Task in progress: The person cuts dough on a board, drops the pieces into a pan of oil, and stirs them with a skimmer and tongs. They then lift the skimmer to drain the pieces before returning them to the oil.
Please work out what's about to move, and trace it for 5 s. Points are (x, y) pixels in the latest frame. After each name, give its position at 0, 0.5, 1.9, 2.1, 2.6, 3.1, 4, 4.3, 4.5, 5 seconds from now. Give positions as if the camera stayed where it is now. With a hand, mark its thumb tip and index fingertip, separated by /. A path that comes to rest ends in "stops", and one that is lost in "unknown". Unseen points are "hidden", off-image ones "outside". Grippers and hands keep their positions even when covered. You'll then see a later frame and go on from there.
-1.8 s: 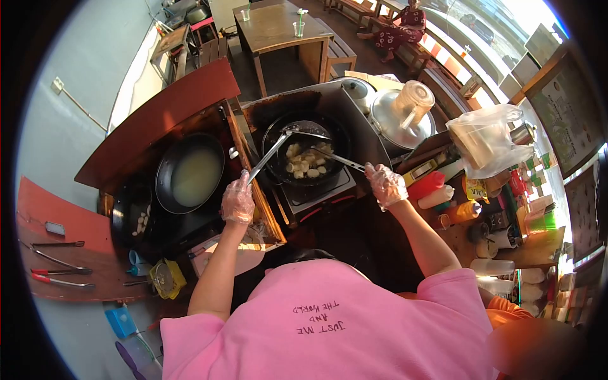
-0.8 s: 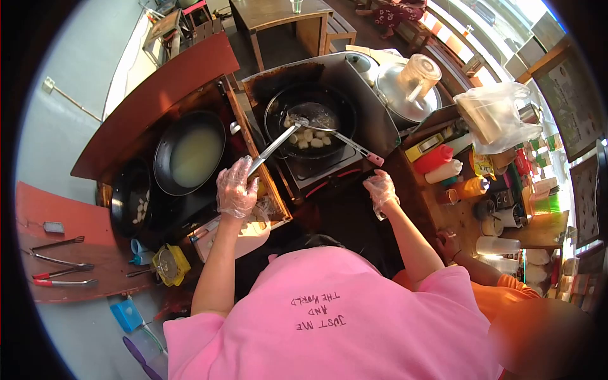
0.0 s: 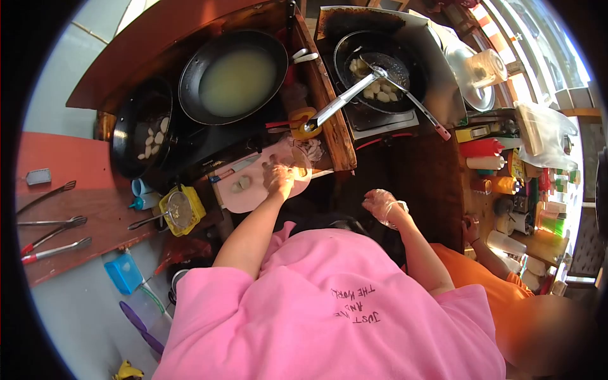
pale dough lump: (244, 181) (244, 181) (244, 181) (244, 181) (244, 181) (244, 181) (244, 181) (244, 181) (244, 181) (259, 178)
handful of pale dough slices: (275, 167) (277, 159) (377, 36) hidden hidden hidden hidden hidden hidden hidden
left hand: (293, 165)/(274, 156) (293, 159)/(289, 154) (382, 35)/(371, 31) (384, 13)/(377, 4) (290, 182)/(287, 180) (312, 169)/(305, 169) (398, 47)/(399, 46) (401, 25)/(395, 8) (197, 124)/(205, 116) (223, 172)/(224, 172)
right hand: (365, 201)/(367, 195) (374, 215)/(377, 209) (411, 216)/(410, 214) (405, 210)/(408, 206) (370, 190)/(373, 184) (388, 200)/(390, 199) (413, 209)/(413, 208) (401, 199)/(402, 196) (375, 180)/(377, 180) (245, 188)/(241, 176)

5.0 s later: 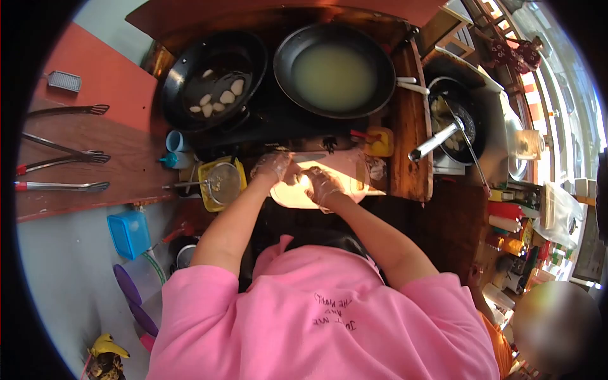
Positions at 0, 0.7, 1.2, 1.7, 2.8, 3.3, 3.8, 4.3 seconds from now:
small blue-handled knife: (300, 159) (308, 166) (325, 185) (325, 184) (328, 187) (326, 190) (330, 184) (332, 184)
pale dough lump: (320, 179) (340, 181) (338, 183) (336, 182) (333, 182) (333, 184) (337, 183) (338, 183)
left hand: (290, 161)/(288, 160) (303, 173)/(301, 166) (317, 203)/(320, 184) (321, 200)/(323, 181) (325, 201)/(326, 185) (323, 204)/(324, 189) (326, 198)/(326, 183) (328, 198)/(330, 185)
right hand: (309, 185)/(307, 171) (333, 185)/(344, 172) (338, 183)/(342, 182) (336, 183)/(340, 184) (342, 188)/(342, 186) stops

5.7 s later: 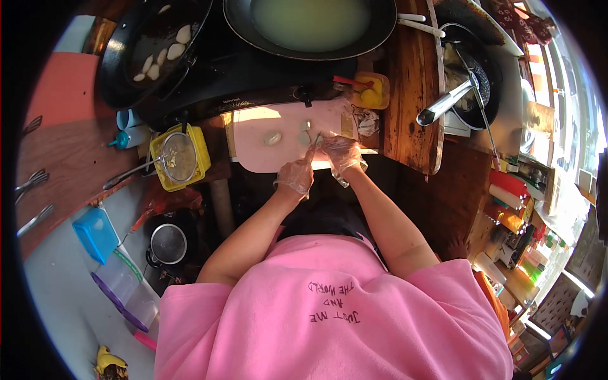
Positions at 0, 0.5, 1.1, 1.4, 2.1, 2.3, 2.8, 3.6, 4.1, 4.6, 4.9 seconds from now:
small blue-handled knife: (315, 142) (310, 147) (315, 145) (317, 146) (306, 152) (312, 158) (309, 152) (305, 141) (314, 144) stops
pale dough lump: (321, 142) (329, 146) (337, 147) stops
pale dough lump: (273, 138) (273, 138) (273, 138) (273, 138) (273, 138) (273, 138) (268, 137) (322, 142) (318, 139) stops
left hand: (308, 162)/(310, 146) (302, 171)/(302, 151) (308, 167)/(310, 148) (311, 167)/(312, 150) (297, 174)/(300, 154) (301, 181)/(307, 161) (316, 162)/(317, 152) (299, 164)/(299, 142) (307, 159)/(312, 138) (306, 161)/(312, 140) (304, 163)/(308, 144)
right hand: (323, 145)/(324, 144) (325, 148)/(328, 146) (325, 149)/(322, 144) (325, 149)/(324, 146) (332, 145)/(328, 144) (333, 135)/(327, 127) (270, 138)/(262, 129) (320, 148)/(323, 139) (328, 144)/(324, 141) stops

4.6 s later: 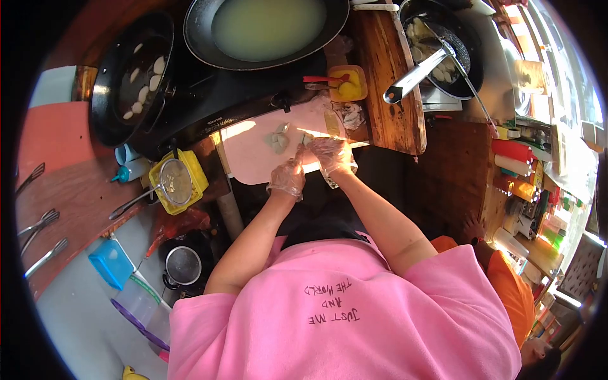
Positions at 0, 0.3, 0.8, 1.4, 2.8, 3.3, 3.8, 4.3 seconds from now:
right hand: (309, 143)/(311, 144) (313, 143)/(310, 145) (315, 145)/(315, 144) (313, 147)/(319, 146) (313, 143)/(326, 146) (312, 142)/(319, 147) (316, 144)/(318, 146) (316, 143)/(314, 145)

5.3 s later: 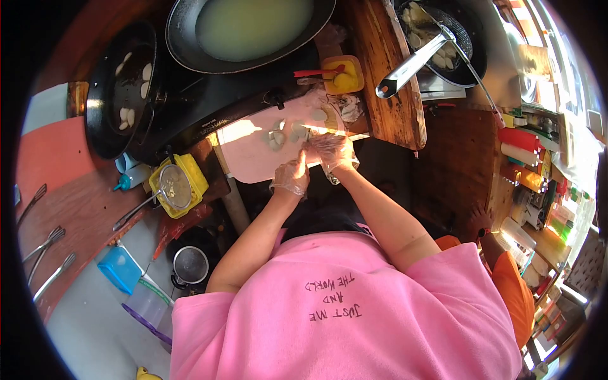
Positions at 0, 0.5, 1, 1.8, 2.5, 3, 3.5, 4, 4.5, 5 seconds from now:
small blue-handled knife: (308, 138) (306, 141) (303, 139) (306, 143) (308, 146) (307, 145) (290, 154) (255, 138) (251, 128) (244, 141)
pale dough lump: (275, 139) (275, 139) (275, 139) (275, 139) (275, 139) (275, 139) (275, 139) (275, 139) (275, 139) (297, 124)
pale dough lump: (313, 135) (312, 138) (313, 137) (314, 139) (314, 139) (319, 139) (319, 136) (310, 131) (306, 123) (310, 130)
left hand: (303, 163)/(302, 147) (300, 163)/(303, 144) (300, 160)/(300, 142) (302, 163)/(302, 144) (305, 164)/(306, 146) (301, 169)/(304, 147) (289, 164)/(288, 152) (251, 152)/(252, 137) (254, 147)/(250, 131) (305, 129)/(306, 115)
right hand: (319, 140)/(322, 141) (314, 139)/(314, 140) (315, 141)/(317, 139) (320, 141)/(322, 142) (312, 136)/(322, 135) (313, 137)/(324, 131) (320, 143)/(326, 135) (309, 135)/(315, 125) (306, 124)/(309, 114) (317, 126)/(313, 115)

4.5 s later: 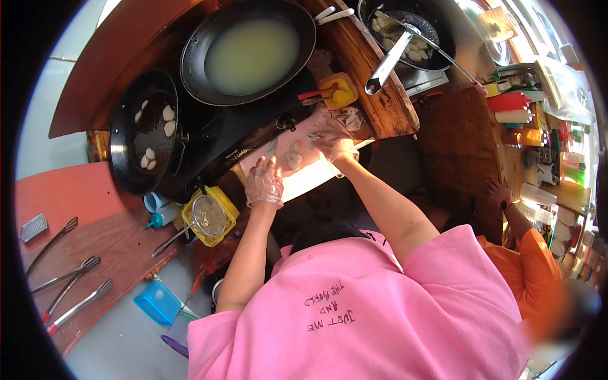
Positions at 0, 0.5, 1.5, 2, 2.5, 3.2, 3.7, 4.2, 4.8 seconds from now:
small blue-handled knife: (270, 154) (265, 167) stops
pale dough lump: (293, 159) (309, 141) (414, 37) (415, 14) hidden hidden hidden hidden hidden
pale dough lump: (316, 141) (322, 143) (456, 116) (500, 103) (488, 90) (490, 111) (504, 90) (438, 23) hidden
left hand: (276, 168)/(270, 155) (317, 142)/(315, 130) (425, 32)/(416, 26) (426, 14)/(418, 9) (492, 91)/(489, 84) (454, 18)/(447, 17) outside (394, 33)/(382, 14) (317, 182)/(312, 184)
right hand: (317, 141)/(317, 133) (326, 138)/(321, 130) (463, 115)/(463, 115) (505, 102)/(506, 109) (491, 87)/(481, 84) (495, 107)/(491, 109) (506, 84)/(502, 90) (447, 33)/(444, 30) (431, 23)/(441, 26)

